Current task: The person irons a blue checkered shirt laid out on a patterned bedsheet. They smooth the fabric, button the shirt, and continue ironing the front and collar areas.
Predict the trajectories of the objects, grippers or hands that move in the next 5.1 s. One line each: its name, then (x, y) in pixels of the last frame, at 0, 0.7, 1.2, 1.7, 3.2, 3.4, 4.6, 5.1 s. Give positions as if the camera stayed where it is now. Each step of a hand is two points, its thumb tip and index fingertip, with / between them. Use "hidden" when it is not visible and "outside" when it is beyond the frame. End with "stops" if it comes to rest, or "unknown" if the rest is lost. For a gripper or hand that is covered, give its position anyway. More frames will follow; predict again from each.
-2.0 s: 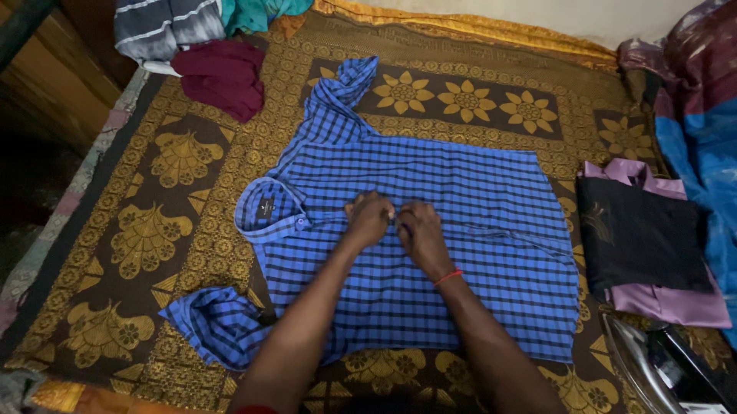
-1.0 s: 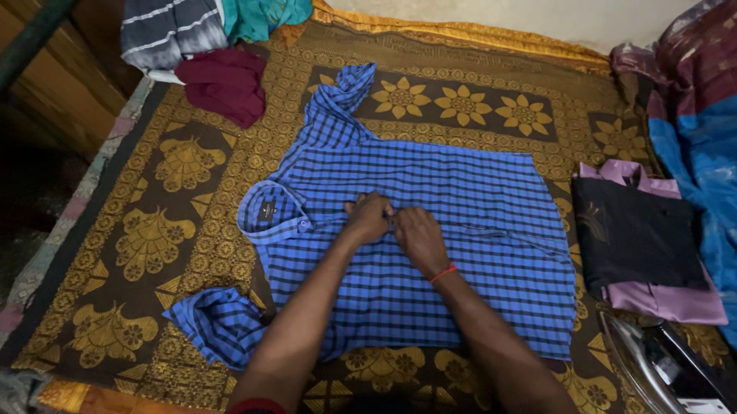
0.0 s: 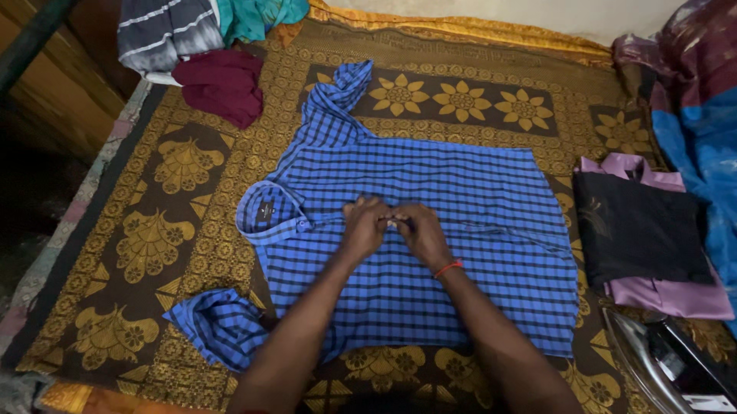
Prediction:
left hand: (385, 219)/(388, 219) (386, 222)/(391, 219) (373, 225)/(388, 213) (343, 218)/(350, 209) (350, 217)/(353, 216) (350, 216)/(353, 215) (351, 218)/(353, 217) (350, 219)/(359, 215)
right hand: (396, 222)/(396, 214) (398, 222)/(396, 218) (398, 227)/(393, 219) (368, 227)/(365, 215) (356, 225)/(355, 218) (356, 226)/(356, 219) stops

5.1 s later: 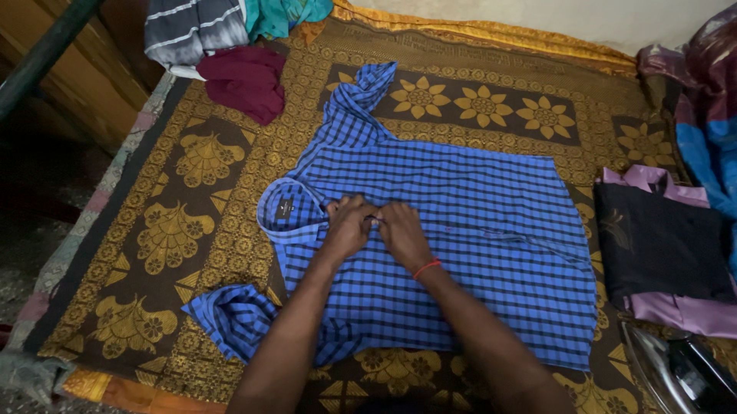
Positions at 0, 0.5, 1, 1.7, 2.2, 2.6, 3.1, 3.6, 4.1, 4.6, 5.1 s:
left hand: (370, 220)/(379, 216) (352, 223)/(359, 200) (313, 226)/(294, 186) (310, 224)/(306, 205) (315, 212)/(303, 186) (325, 223)/(325, 219) (330, 227)/(333, 221) (333, 222)/(332, 219) (336, 223)/(332, 220) (332, 222)/(331, 217) (330, 225)/(336, 214)
right hand: (378, 224)/(381, 219) (378, 231)/(377, 220) (347, 223)/(344, 216) (342, 218)/(338, 209) (339, 214)/(341, 214) (345, 216)/(341, 214) (343, 217)/(343, 215) (343, 218)/(342, 215) (344, 227)/(341, 217) (343, 227)/(342, 217) (339, 228)/(337, 224)

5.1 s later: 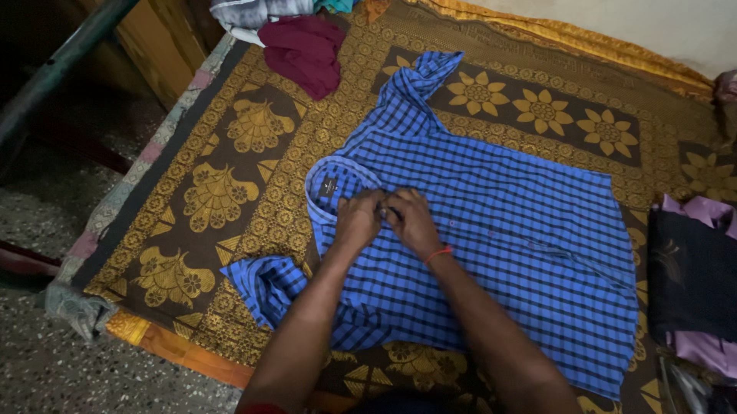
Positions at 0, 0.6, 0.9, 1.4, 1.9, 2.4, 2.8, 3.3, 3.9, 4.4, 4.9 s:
left hand: (377, 209)/(385, 198) (372, 212)/(382, 197) (374, 209)/(382, 194) (377, 205)/(380, 202) (381, 205)/(381, 201) (344, 229)/(329, 200) (352, 269)/(337, 252) (352, 274)/(330, 249) (424, 300)/(419, 256) (433, 301)/(430, 259) (574, 276)/(581, 236)
right hand: (386, 213)/(384, 209) (385, 210)/(385, 209) (386, 214)/(382, 207) (387, 210)/(389, 204) (388, 211)/(389, 205) (432, 255)/(436, 225) (525, 333)/(549, 297) (627, 328)/(655, 312) (654, 285)/(662, 262) (656, 292)/(675, 267) (657, 350)/(680, 333)

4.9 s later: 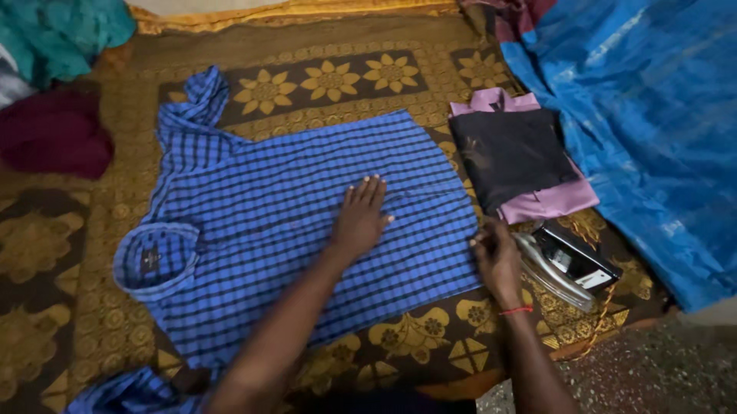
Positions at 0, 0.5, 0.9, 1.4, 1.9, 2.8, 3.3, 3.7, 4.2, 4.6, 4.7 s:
left hand: (393, 218)/(383, 182) (405, 222)/(403, 193) (412, 234)/(401, 194) (417, 229)/(405, 190) (402, 230)/(399, 200) (344, 362)/(343, 312) (235, 404)/(252, 362) (276, 251)/(252, 216) (247, 240)/(209, 218) (286, 291)/(258, 250) (274, 312)/(249, 269)
right hand: (476, 240)/(483, 217) (482, 240)/(478, 238) (476, 236)/(477, 226) (452, 237)/(445, 208) (432, 229)/(460, 196) (427, 239)/(442, 208) (400, 247)/(411, 212) (377, 216)/(390, 182) (422, 204)/(435, 175) (376, 247)/(385, 208) (387, 250)/(395, 210)

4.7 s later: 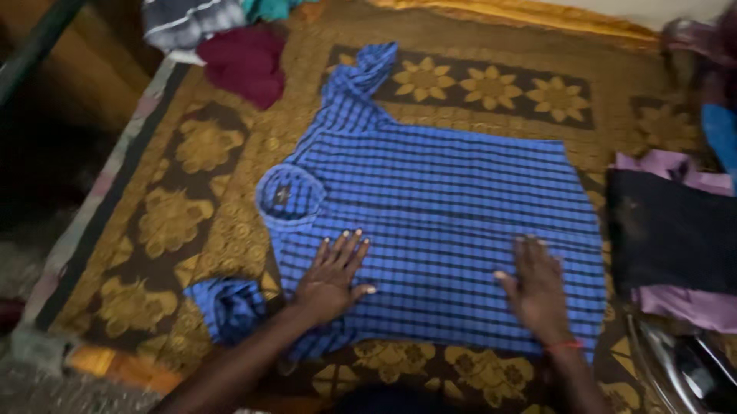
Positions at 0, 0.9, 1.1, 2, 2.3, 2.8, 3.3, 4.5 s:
left hand: (373, 287)/(363, 239) (290, 278)/(288, 257) (294, 287)/(288, 250) (299, 325)/(253, 270) (274, 281)/(247, 255) (256, 260)/(267, 252) (272, 274)/(236, 245) (343, 292)/(325, 247)
right hand: (498, 274)/(520, 237) (520, 272)/(541, 245) (520, 272)/(542, 246) (521, 272)/(543, 247) (517, 274)/(540, 246) (519, 276)/(542, 248) (520, 275)/(544, 250) (492, 293)/(509, 252)

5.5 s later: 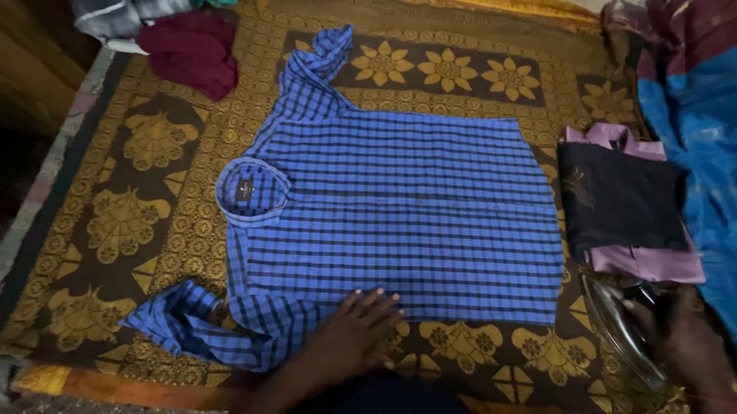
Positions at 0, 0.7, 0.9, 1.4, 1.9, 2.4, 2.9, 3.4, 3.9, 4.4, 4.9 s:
black and silver clothes iron: (636, 324) (494, 294) (460, 260) (494, 256) (552, 249) (574, 257) (594, 263) (589, 264) (595, 265) (592, 292) (381, 343)
left hand: (394, 365)/(400, 311) (424, 256)/(415, 223) (418, 257)/(412, 223) (421, 257)/(405, 222) (465, 255)/(456, 221) (465, 258)/(456, 222) (465, 260)/(456, 223) (466, 258)/(456, 222) (465, 260)/(455, 223) (465, 273)/(453, 234) (392, 347)/(385, 302)
right hand: (633, 304)/(672, 284) (516, 255)/(523, 241) (468, 239)/(479, 226) (488, 244)/(499, 230) (505, 243)/(518, 228) (514, 241)/(529, 224) (560, 238)/(593, 222) (575, 237)/(600, 233) (581, 241)/(606, 238) (580, 250)/(599, 243) (443, 268)/(446, 247)

